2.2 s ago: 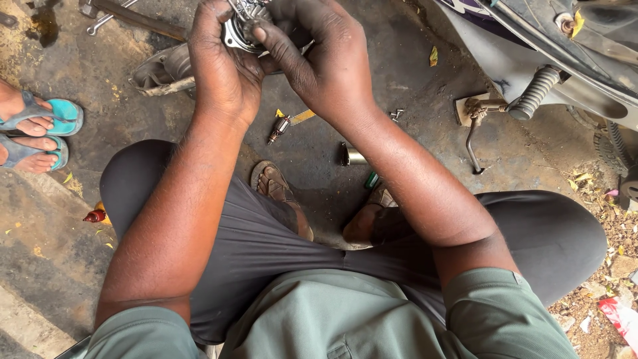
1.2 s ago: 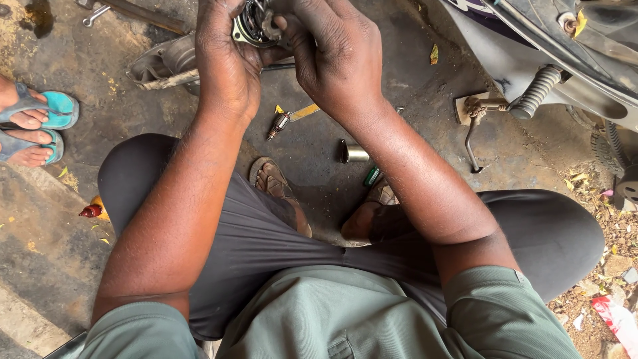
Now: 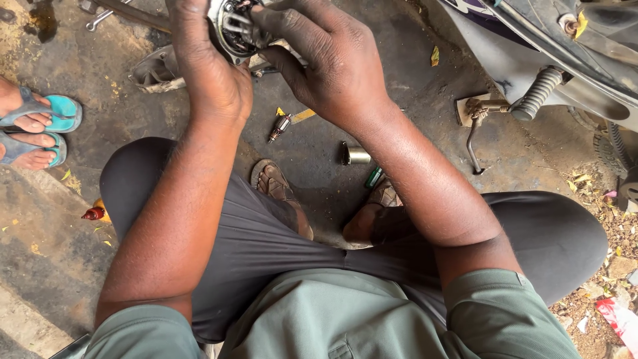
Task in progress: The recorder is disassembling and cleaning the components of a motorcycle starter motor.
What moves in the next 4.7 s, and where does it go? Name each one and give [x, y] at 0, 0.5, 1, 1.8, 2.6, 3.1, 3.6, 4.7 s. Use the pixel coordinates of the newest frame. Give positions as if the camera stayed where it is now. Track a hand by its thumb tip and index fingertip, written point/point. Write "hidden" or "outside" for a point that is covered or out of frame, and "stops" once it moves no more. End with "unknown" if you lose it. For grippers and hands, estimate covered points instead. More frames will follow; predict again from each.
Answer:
silver starter motor end housing: [233, 28] [231, 30] [238, 31] [237, 31] [246, 34] [228, 33] [223, 36] [237, 35]
small toothed pinion gear: [258, 27] [256, 32] [261, 33] [277, 20] [287, 15] [292, 13] [290, 14] [288, 16]
left hand: [192, 1]/outside [190, 1]/outside [201, 8]/outside outside outside outside outside outside/[263, 1]
right hand: [268, 53]/[264, 18] [266, 61]/[261, 23] [263, 64]/[262, 14] [270, 45]/[274, 5] unknown

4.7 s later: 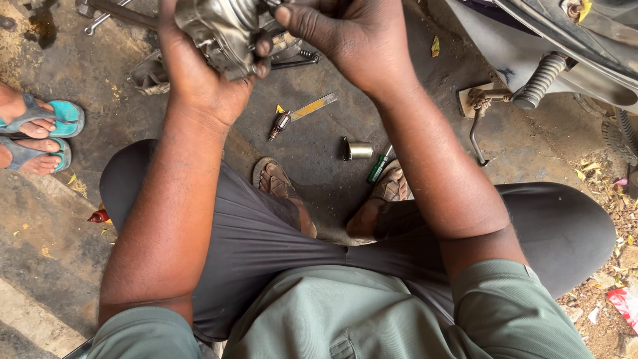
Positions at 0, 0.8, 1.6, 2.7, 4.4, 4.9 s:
silver starter motor end housing: [221, 32] [213, 44] [203, 69] [202, 68] [299, 69] [343, 103]
small toothed pinion gear: [270, 9] [265, 17] [237, 110] [245, 91] hidden hidden
bent wire spring clip: hidden [235, 18] [199, 105] [205, 88] hidden hidden
left hand: outside outside/[228, 6] outside/[225, 3] outside/[242, 9] [282, 50]/[284, 52] [279, 117]/[270, 106]
right hand: [287, 13]/[291, 8] [262, 45]/[268, 1] [238, 130]/[229, 81] [245, 118]/[234, 64] [312, 45]/[317, 59] [342, 102]/[354, 95]

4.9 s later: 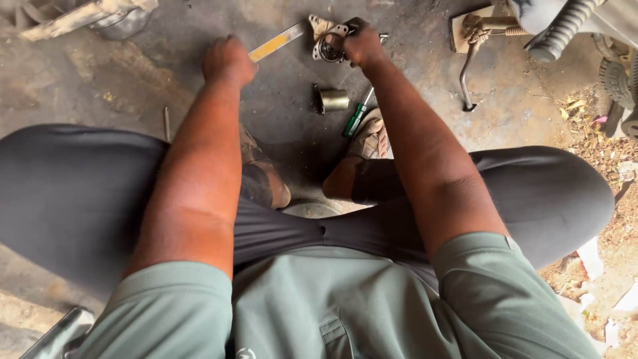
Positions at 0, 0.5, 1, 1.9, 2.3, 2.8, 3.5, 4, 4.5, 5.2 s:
silver starter motor end housing: [330, 41] [335, 64] stops
small toothed pinion gear: hidden [354, 12] outside outside outside [150, 29] [149, 8] outside outside outside
copper-wound motor armature: [242, 56] [245, 45] outside outside [139, 1] hidden hidden outside outside hidden
left hand: [251, 59]/[238, 45] [258, 53]/[245, 42] outside outside outside outside outside outside outside outside
right hand: [327, 37]/[341, 27] [346, 13]/outside outside outside [192, 35]/outside [172, 97]/outside [160, 55]/outside [174, 11]/outside [177, 23]/outside [186, 2]/outside

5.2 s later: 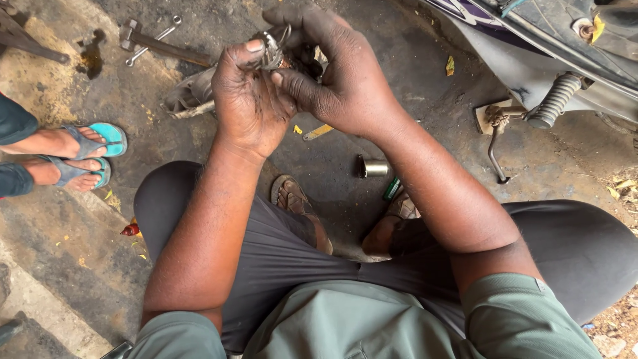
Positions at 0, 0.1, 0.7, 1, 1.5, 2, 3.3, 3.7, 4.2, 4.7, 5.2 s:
small toothed pinion gear: [270, 50] [272, 56] [273, 73] [276, 72] [275, 69] [282, 63] [291, 67] [285, 66] [285, 63] [288, 66] [303, 53]
bent wire spring clip: [284, 35] [285, 44] [289, 79] [290, 96] [268, 96] [257, 75] hidden hidden [275, 39] [267, 38] [307, 81]
left hand: [250, 47]/[279, 55] [259, 51]/[281, 55] [245, 44]/[291, 31] [246, 44]/[284, 32] [228, 27]/[297, 36] [237, 37]/[291, 37] [231, 34]/[306, 37] [230, 32]/[300, 38] [224, 22]/[298, 31] [230, 25]/[293, 34] [247, 28]/[298, 40]
right hand: [275, 82]/[277, 17] [276, 95]/[270, 14] [279, 104]/[270, 38] [287, 112]/[272, 19] [288, 94]/[277, 26] [281, 101]/[274, 20] [284, 106]/[279, 42] [297, 99]/[277, 44] [293, 102]/[278, 11] [281, 87]/[283, 43] [302, 31]/[295, 55]

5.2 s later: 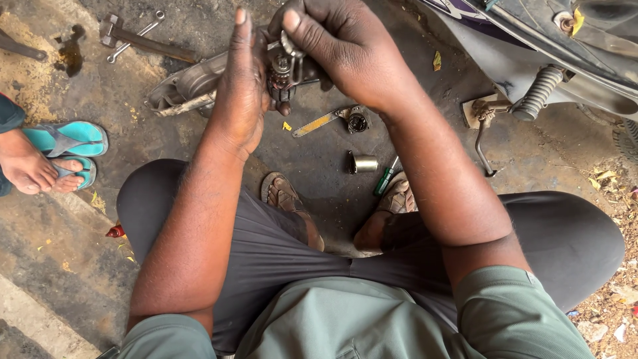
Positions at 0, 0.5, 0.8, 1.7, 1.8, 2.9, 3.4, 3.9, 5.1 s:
small toothed pinion gear: [292, 42] [308, 27] [279, 46] [272, 46] [266, 46] hidden hidden hidden hidden
copper-wound motor armature: [281, 78] [267, 71] [262, 72] [254, 70] [251, 67] hidden hidden hidden [326, 144]
bent wire spring clip: [297, 72] [296, 55] [295, 45] hidden hidden hidden hidden hidden [346, 135]
left hand: [233, 16]/[287, 30] [244, 16]/[285, 39] [269, 36]/[278, 44] [254, 26]/[257, 43] [256, 29]/[255, 41] [330, 133]/[315, 123] [331, 122]/[329, 113] [336, 88]/[340, 79] [321, 143]/[342, 136]
right hand: [290, 19]/[284, 44] [300, 37]/[292, 18] [298, 48]/[295, 26] [270, 56]/[280, 67] [266, 56]/[279, 65] unknown

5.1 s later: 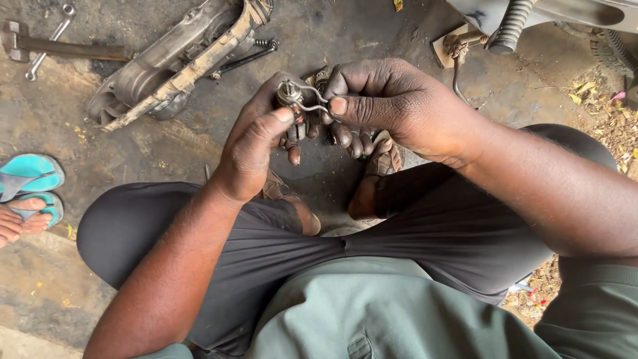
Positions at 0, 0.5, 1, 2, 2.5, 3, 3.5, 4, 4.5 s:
copper-wound motor armature: [293, 114] [283, 108] [285, 109] [306, 116] [310, 120] [307, 100] [226, 49] [154, 30] [156, 48]
bent wire spring clip: [311, 98] [306, 98] [312, 107] [321, 116] [305, 122] [312, 98] hidden hidden hidden
left hand: [287, 114]/[309, 101] [268, 104]/[294, 92] [312, 127]/[304, 120] [324, 130]/[312, 105] [322, 129]/[315, 110] [324, 113]/[311, 95] [219, 45]/[231, 33] [134, 29]/[142, 2] [146, 36]/[142, 6]
right hand: [333, 106]/[330, 122] [330, 105]/[329, 126] [331, 115]/[332, 142] [334, 115]/[320, 138] [325, 116]/[319, 143] [331, 89]/[328, 117] [260, 82]/[260, 33] [172, 73]/[165, 32] [182, 86]/[179, 57]

